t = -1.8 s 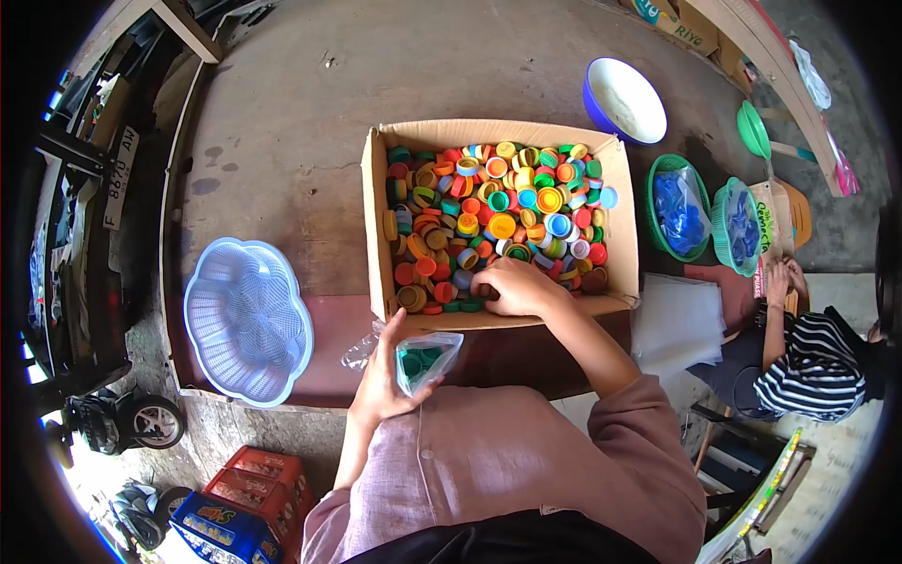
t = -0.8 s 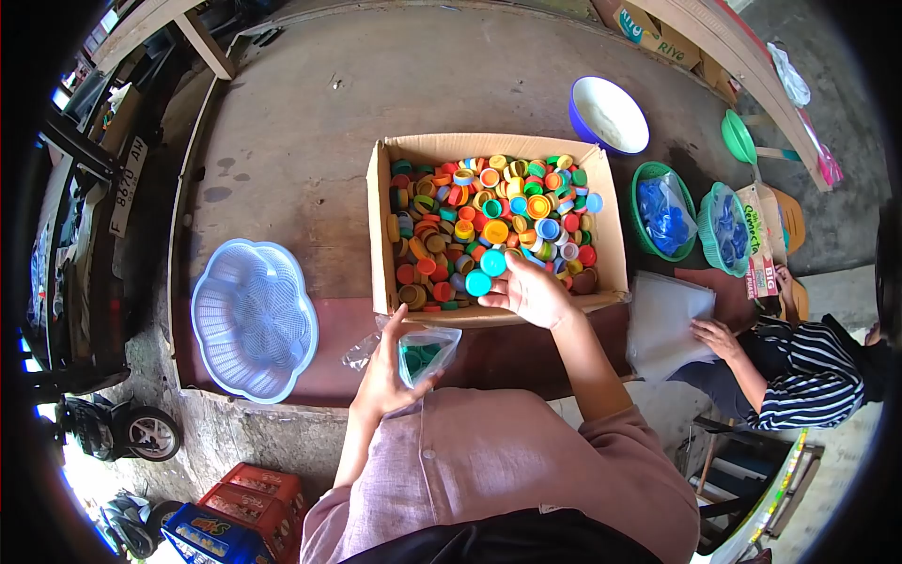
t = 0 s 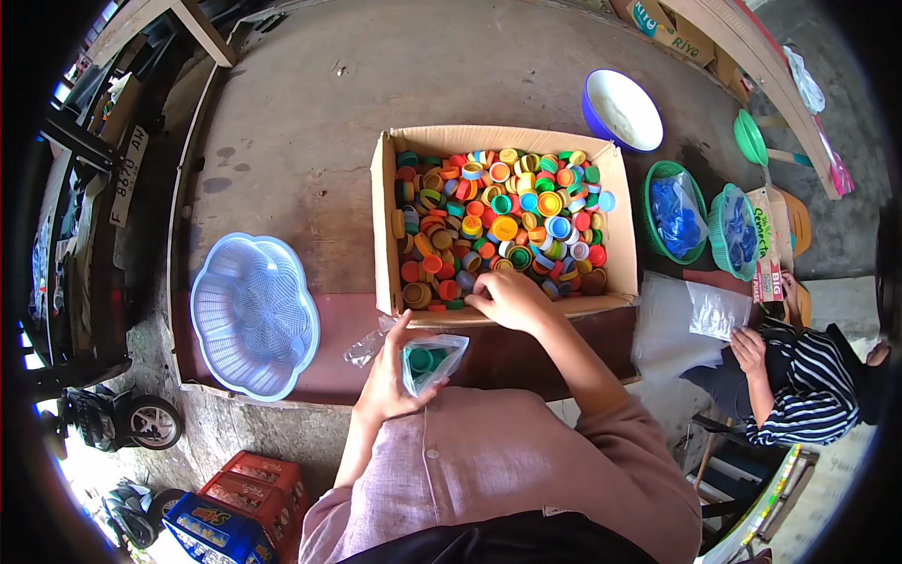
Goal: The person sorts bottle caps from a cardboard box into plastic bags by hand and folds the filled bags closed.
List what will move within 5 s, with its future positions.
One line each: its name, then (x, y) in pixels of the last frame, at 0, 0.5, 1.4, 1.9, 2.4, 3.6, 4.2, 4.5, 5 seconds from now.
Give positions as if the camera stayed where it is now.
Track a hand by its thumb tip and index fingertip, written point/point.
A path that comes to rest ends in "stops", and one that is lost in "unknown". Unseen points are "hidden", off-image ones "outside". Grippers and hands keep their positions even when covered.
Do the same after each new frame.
right hand: (469, 290)/(476, 286) (466, 300)/(466, 275) (482, 272)/(467, 268) (484, 289)/(478, 285) (443, 299)/(432, 285) (455, 258)/(449, 253) (518, 249)/(511, 234) (478, 267)/(471, 264) (473, 308)/(463, 295)

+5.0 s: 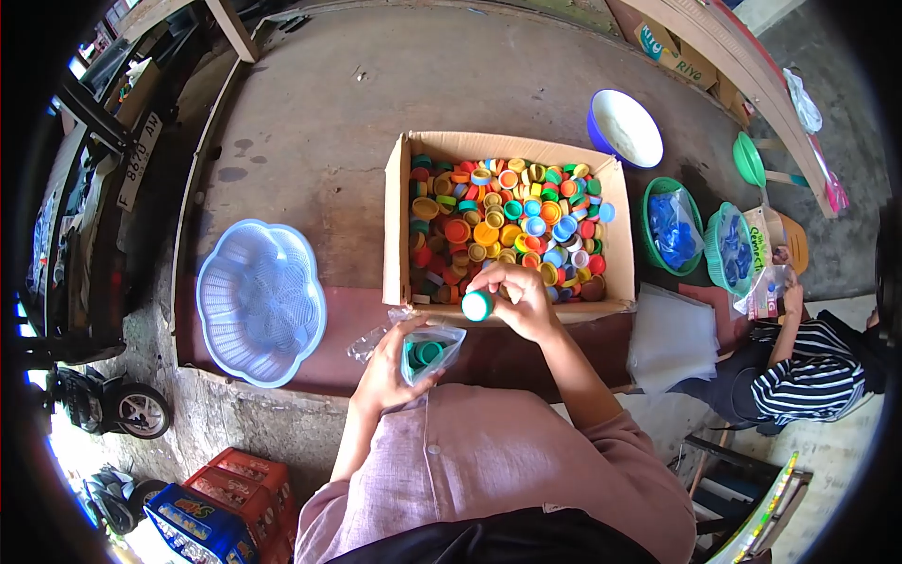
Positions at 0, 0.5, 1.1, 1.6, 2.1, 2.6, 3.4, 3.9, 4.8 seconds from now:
clear plastic bag of teal caps: (428, 354) (431, 368) (569, 387) (549, 434) (590, 423) (598, 414) (644, 379) (620, 362) (619, 372)
left hand: (436, 371)/(420, 316) (441, 382)/(421, 320) (432, 409)/(376, 341) (438, 411)/(407, 357) (526, 449)/(509, 379) (557, 414)/(567, 402) (623, 392)/(623, 370) (600, 381)/(596, 367) (606, 383)/(599, 364)
right hand: (480, 300)/(472, 286) (447, 382)/(443, 359) (567, 402)/(579, 397) (551, 441)/(560, 435) (584, 440)/(589, 430) (635, 421)/(651, 400) (695, 355)/(709, 330) (676, 339)/(686, 315) (649, 351)/(647, 346)

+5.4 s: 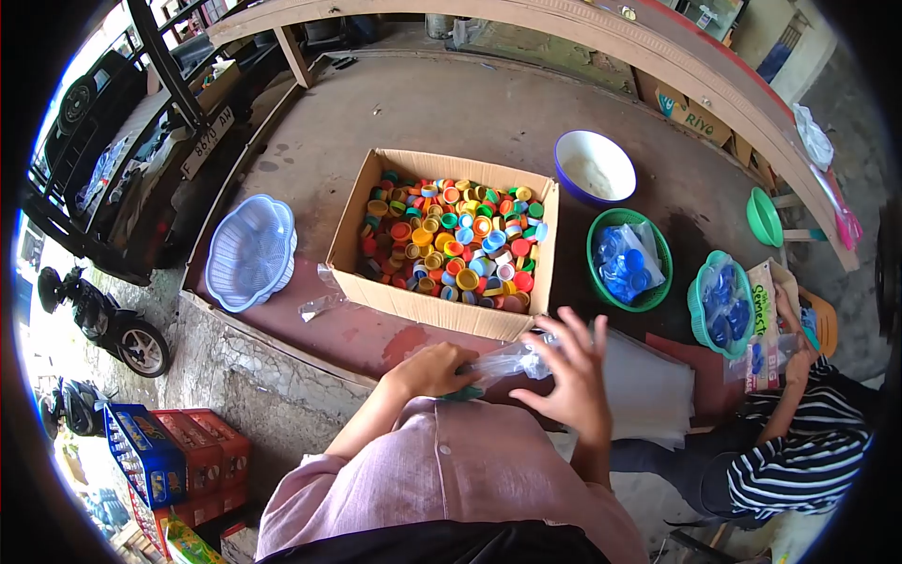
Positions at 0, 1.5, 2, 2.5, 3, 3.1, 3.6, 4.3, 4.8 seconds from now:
clear plastic bag of teal caps: (493, 369) (514, 380) (514, 380) (485, 265) (513, 271) (520, 267) (523, 288) (533, 293) (533, 294)
left hand: (477, 376)/(476, 360) (460, 377)/(475, 354) (452, 382)/(469, 349) (467, 297)/(476, 289) (469, 273)/(489, 282) (479, 262)/(494, 275) (485, 303)/(486, 309) (500, 310)/(489, 309) (525, 252)/(526, 236)
right hand: (527, 378)/(534, 343) (571, 374)/(574, 338) (592, 362)/(597, 355) (626, 302)/(633, 267) (536, 292)/(539, 289) (544, 283)/(547, 282) (543, 321)/(544, 321) stops

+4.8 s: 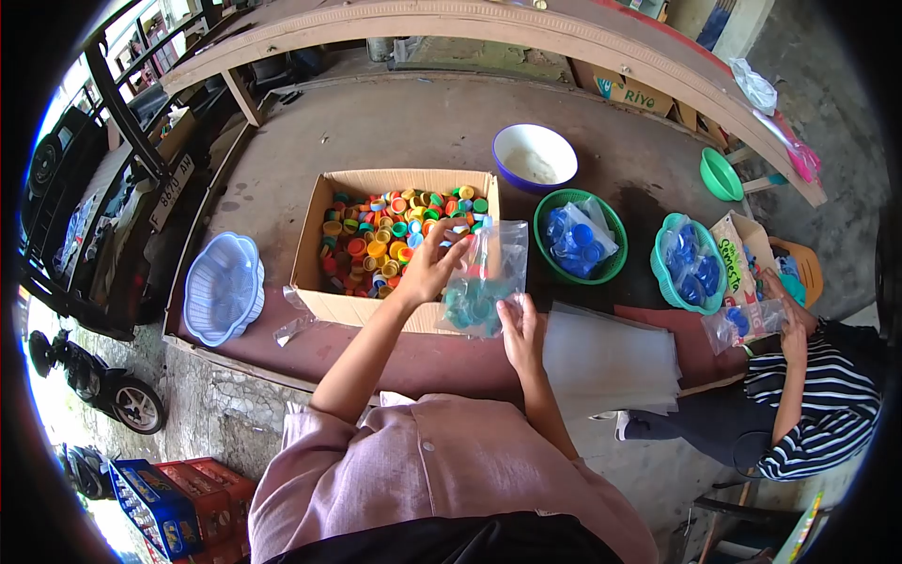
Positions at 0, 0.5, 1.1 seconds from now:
left hand: (465, 241)/(466, 227) (471, 233)/(475, 225) (450, 205)/(450, 207)

